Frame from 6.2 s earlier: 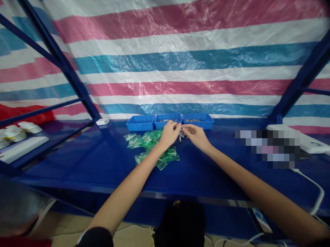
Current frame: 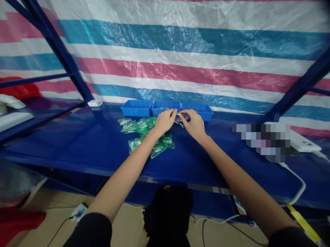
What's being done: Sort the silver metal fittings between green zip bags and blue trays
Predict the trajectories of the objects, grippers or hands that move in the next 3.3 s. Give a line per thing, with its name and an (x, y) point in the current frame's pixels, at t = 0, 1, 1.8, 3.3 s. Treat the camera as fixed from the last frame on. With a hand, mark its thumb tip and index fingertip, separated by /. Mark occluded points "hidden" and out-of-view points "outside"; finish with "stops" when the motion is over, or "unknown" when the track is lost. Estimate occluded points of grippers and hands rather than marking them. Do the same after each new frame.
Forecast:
left hand: (177, 110)/(177, 117) (175, 107)/(174, 119) (169, 112)/(170, 120) (176, 129)/(179, 129)
right hand: (180, 116)/(179, 115) (177, 113)/(176, 112) (179, 111)/(178, 114) (171, 104)/(171, 104)

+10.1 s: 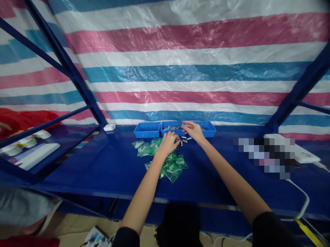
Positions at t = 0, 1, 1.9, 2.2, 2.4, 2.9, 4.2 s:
small silver metal fitting: hidden (188, 140) (183, 138) (180, 134) (185, 133) (189, 134) (180, 136)
left hand: (180, 141)/(180, 142) (184, 139)/(181, 143) (182, 133)/(179, 139) (180, 133)/(180, 140) (183, 138)/(181, 142) (182, 148)/(181, 148) (183, 136)/(181, 135)
right hand: (182, 127)/(182, 124) (191, 141)/(188, 139) (181, 139)/(178, 135) (183, 135)/(180, 133) (186, 133)/(184, 134) (189, 130)/(188, 133) (182, 136)/(180, 137)

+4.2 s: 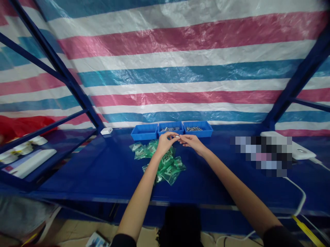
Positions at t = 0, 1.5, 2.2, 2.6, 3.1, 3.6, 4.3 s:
green zip bag of fittings: (178, 163) (178, 163) (178, 163) (179, 162) (187, 160) stops
left hand: (179, 137)/(179, 136) (172, 147)/(170, 146) (166, 136)/(167, 134) (166, 138)/(167, 135) (163, 141)/(166, 139) (166, 144)/(167, 143) (170, 140)/(169, 144)
right hand: (179, 137)/(177, 138) (183, 131)/(181, 127) (172, 152)/(166, 147) (170, 152)/(171, 150) (175, 149)/(175, 148) (172, 155)/(168, 152) (181, 147)/(181, 142)

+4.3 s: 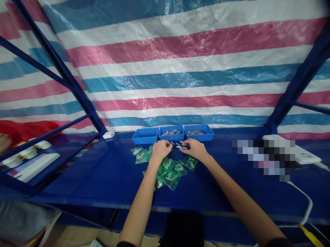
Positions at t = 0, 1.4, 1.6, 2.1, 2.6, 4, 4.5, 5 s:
left hand: (171, 144)/(171, 148) (177, 136)/(176, 144) (177, 137)/(175, 145) (178, 142)/(179, 145) (183, 155)/(182, 155) (176, 137)/(176, 133) (174, 150)/(176, 149) (178, 146)/(178, 147)
right hand: (183, 150)/(182, 145) (179, 142)/(179, 138) (177, 146)/(177, 141) (181, 139)/(180, 142) (183, 137)/(183, 139) (178, 139)/(175, 137) (183, 136)/(183, 138) (180, 137)/(179, 137)

